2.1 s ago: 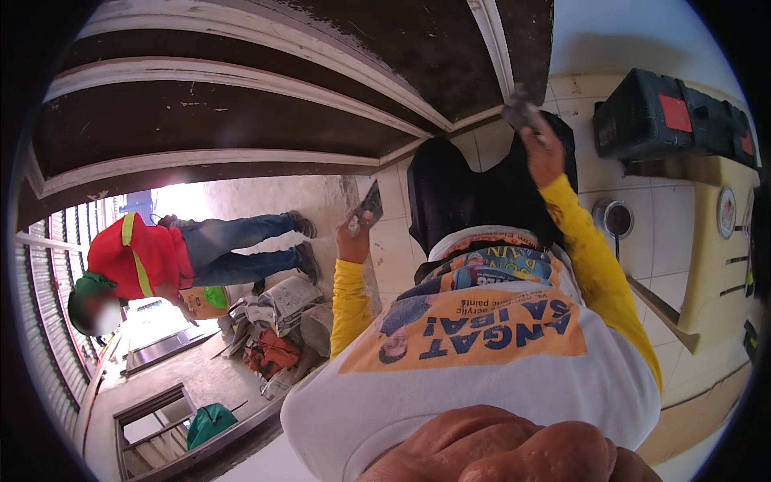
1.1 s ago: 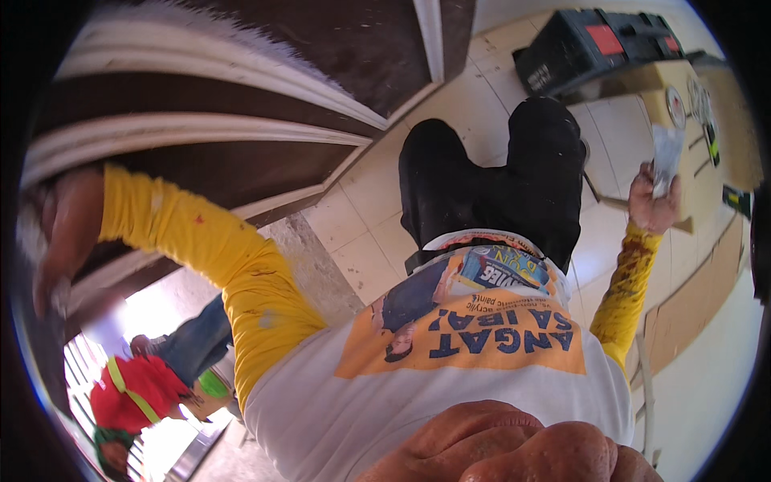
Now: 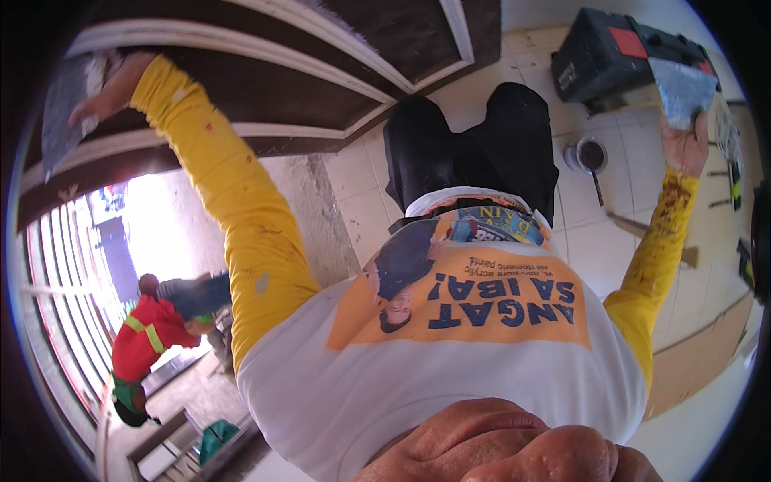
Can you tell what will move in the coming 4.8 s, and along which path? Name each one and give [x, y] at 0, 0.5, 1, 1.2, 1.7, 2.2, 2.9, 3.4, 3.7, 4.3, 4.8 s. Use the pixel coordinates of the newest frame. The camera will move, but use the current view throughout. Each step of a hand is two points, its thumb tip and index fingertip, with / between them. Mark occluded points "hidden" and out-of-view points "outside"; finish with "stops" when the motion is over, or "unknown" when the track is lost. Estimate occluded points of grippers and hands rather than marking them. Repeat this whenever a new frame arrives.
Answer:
wide metal putty scraper with crusted grip: [70, 106] [102, 125] [421, 108] [433, 102] [382, 77] [440, 163] [384, 108] [307, 126] [308, 181] [360, 144] [453, 83]
wide metal putty scraper: [682, 93] [577, 108] [547, 84] [514, 81] [509, 106] [548, 87] [464, 71] [414, 58] [398, 62] [568, 103] [488, 142]
left hand: [76, 119]/[85, 91] [110, 149]/[100, 126] [382, 99]/[401, 82] [398, 91]/[410, 77] [372, 103]/[373, 69] [412, 158]/[424, 145] [360, 101]/[362, 90] [277, 130]/[283, 120] [285, 178]/[292, 172] [332, 138]/[348, 123] [419, 71]/[424, 60]
right hand: [707, 128]/[698, 102] [605, 132]/[589, 109] [557, 115]/[556, 89] [532, 108]/[531, 78] [537, 103]/[515, 90] [570, 96]/[550, 57] [498, 97]/[466, 78] [423, 69]/[410, 55] [400, 69]/[394, 55] [594, 107]/[588, 92] [493, 160]/[485, 133]

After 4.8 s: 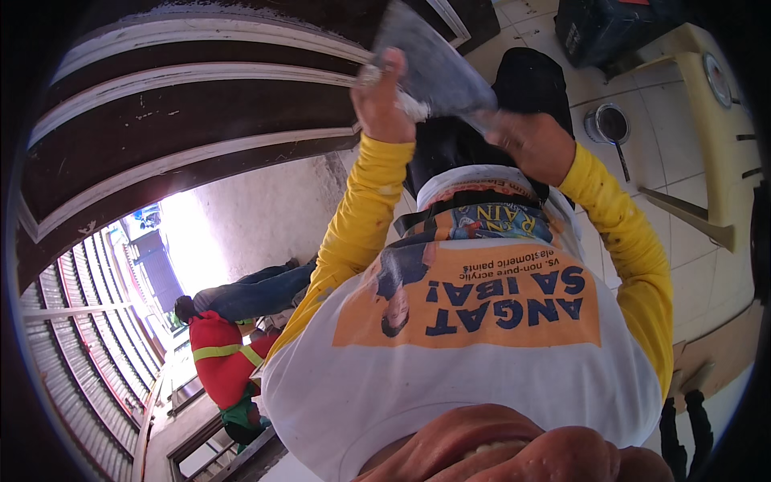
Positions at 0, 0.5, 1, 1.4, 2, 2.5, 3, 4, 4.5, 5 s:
wide metal putty scraper with crusted grip: [431, 66] [449, 115] [388, 77] [382, 68] [468, 146] [354, 52] [350, 124] [364, 189] [485, 101] [524, 101]
wide metal putty scraper: [484, 124] [486, 10] [481, 116] [493, 101] [595, 54] [492, 78] [441, 40] [468, 13] [595, 103] [564, 91]
left hand: [388, 61]/[395, 49] [423, 90]/[435, 106] [374, 75]/[391, 81] [370, 103]/[340, 57] [434, 144]/[448, 130] [343, 83]/[330, 62] [346, 143]/[341, 137] [352, 197]/[349, 189] [449, 90]/[471, 73] [495, 90]/[515, 82]
right hand: [492, 144]/[480, 114] [481, 31]/[478, 4] [501, 89]/[494, 76] [515, 90]/[487, 79] [619, 64]/[590, 40] [502, 86]/[486, 63] [449, 50]/[439, 33] [489, 37]/[478, 27] [631, 132]/[609, 107] [560, 135]/[560, 112]

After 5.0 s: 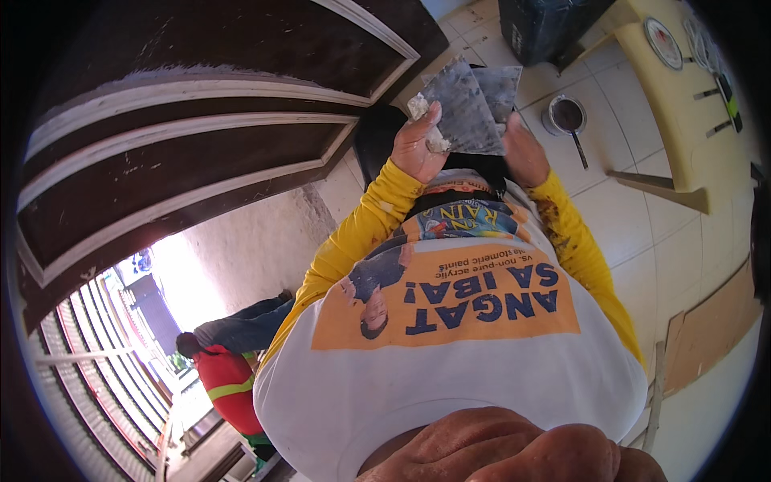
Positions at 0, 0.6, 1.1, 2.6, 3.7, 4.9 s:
wide metal putty scraper with crusted grip: [458, 111] [410, 97] [156, 119] [334, 128] [534, 73] [517, 59]
wide metal putty scraper: [501, 92] [458, 81] [168, 89] [368, 117] hidden hidden
long thin stirring stick: [577, 146] [575, 130] [575, 128] [550, 118] [613, 139] [585, 85]
left hand: [428, 106]/[447, 95] [378, 117]/[376, 101] [134, 160]/[124, 130] [301, 135]/[318, 106] [537, 65]/[523, 76] [488, 45]/[502, 49]
right hand: [503, 135]/[501, 113] [579, 140]/[583, 132] [584, 132]/[585, 132] [563, 133]/[565, 129] [645, 192]/[643, 173] [621, 147]/[628, 138]

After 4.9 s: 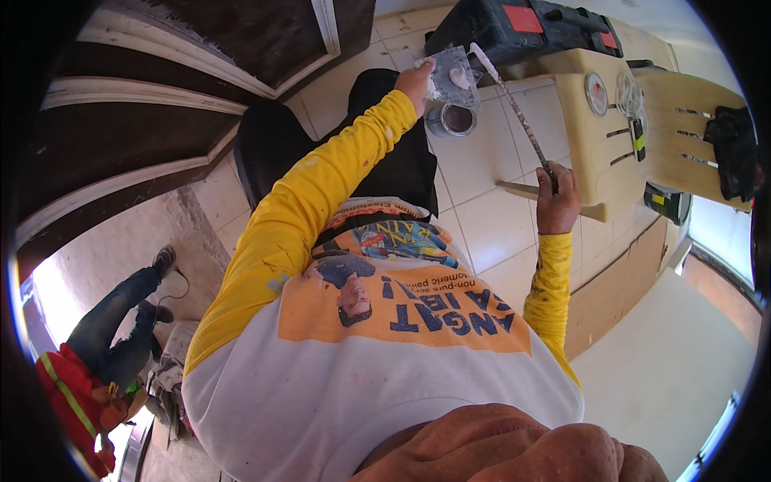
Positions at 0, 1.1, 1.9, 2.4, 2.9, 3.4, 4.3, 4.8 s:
wide metal putty scraper with crusted grip: [449, 77] [396, 104] [428, 87] [466, 87] [469, 86] [465, 82] [410, 106] [363, 119]
wide metal putty scraper: hidden hidden [412, 60] hidden hidden hidden [459, 87] [614, 127]
long thin stirring stick: [516, 114] [472, 132] [501, 137] [533, 137] [519, 124] [538, 125] [483, 134] [483, 134]
left hand: [427, 58]/[436, 65] [377, 97]/[382, 92] [431, 74]/[411, 89] [461, 70]/[449, 86] [454, 60]/[460, 70] [452, 80]/[456, 64] [374, 105]/[379, 86] [326, 103]/[349, 97]
right hand: [541, 171]/[550, 165] [476, 136]/[480, 135] [530, 166]/[535, 167] [573, 193]/[572, 191] [547, 177]/[551, 167] [566, 181]/[575, 182] [436, 109]/[421, 101] [624, 134]/[626, 130]

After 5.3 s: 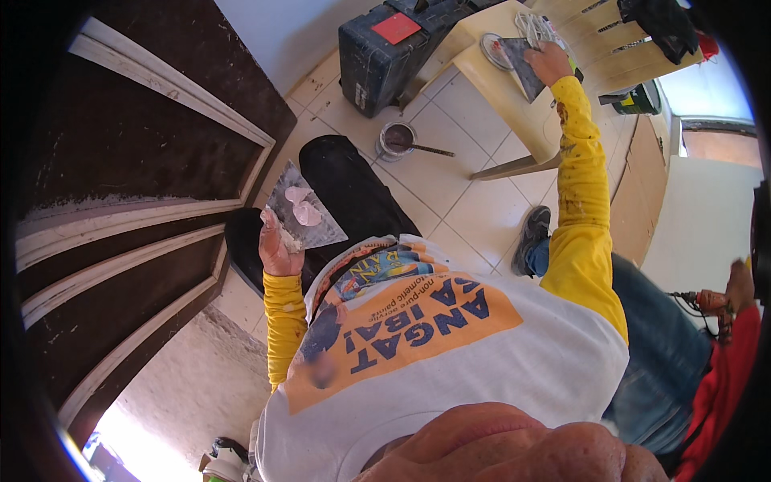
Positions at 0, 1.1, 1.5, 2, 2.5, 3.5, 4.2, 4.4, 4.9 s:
wide metal putty scraper with crusted grip: [300, 211] [322, 175] [321, 152] [246, 150] [306, 176] [272, 189] [297, 202] [306, 220] [264, 226]
wide metal putty scraper: [523, 65] [503, 67] [380, 109] [341, 161] [353, 126] [344, 128] [340, 160] [348, 152] [276, 188]
left hand: [266, 215]/[281, 194] [281, 177]/[304, 155] [287, 145]/[318, 125] [254, 187]/[237, 133] [295, 207]/[305, 190] [224, 201]/[233, 175] [306, 233]/[308, 213] [296, 236]/[301, 218] [222, 225]/[242, 197]
right hand: [526, 50]/[533, 54] [522, 80]/[522, 60] [420, 136]/[377, 137] [375, 130]/[343, 132] [385, 122]/[356, 112] [365, 175]/[343, 154] [349, 144]/[324, 147] [382, 132]/[327, 111] [327, 212]/[281, 209]

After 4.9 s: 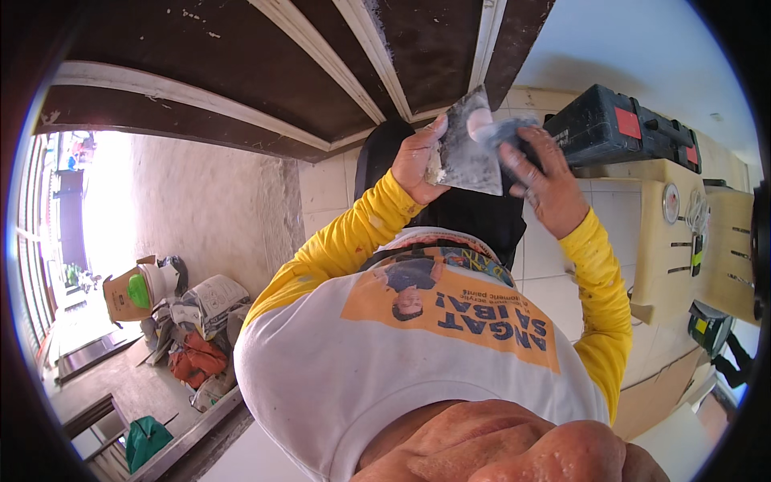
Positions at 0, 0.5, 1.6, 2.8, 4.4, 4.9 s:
wide metal putty scraper with crusted grip: [466, 147] [470, 104] [472, 126] [456, 134] [457, 149] [444, 112]
wide metal putty scraper: [506, 135] [516, 137] [507, 114] [503, 103] [481, 153] [480, 174]
left hand: [439, 112]/[471, 114] [455, 114]/[469, 96] [446, 109]/[466, 100] [417, 115]/[443, 105] [429, 124]/[456, 122] [409, 102]/[425, 87]
right hand: [514, 187]/[502, 151] [515, 165]/[508, 133] [542, 157]/[512, 131] [538, 143]/[523, 109] [499, 196]/[480, 163] [506, 177]/[500, 151]

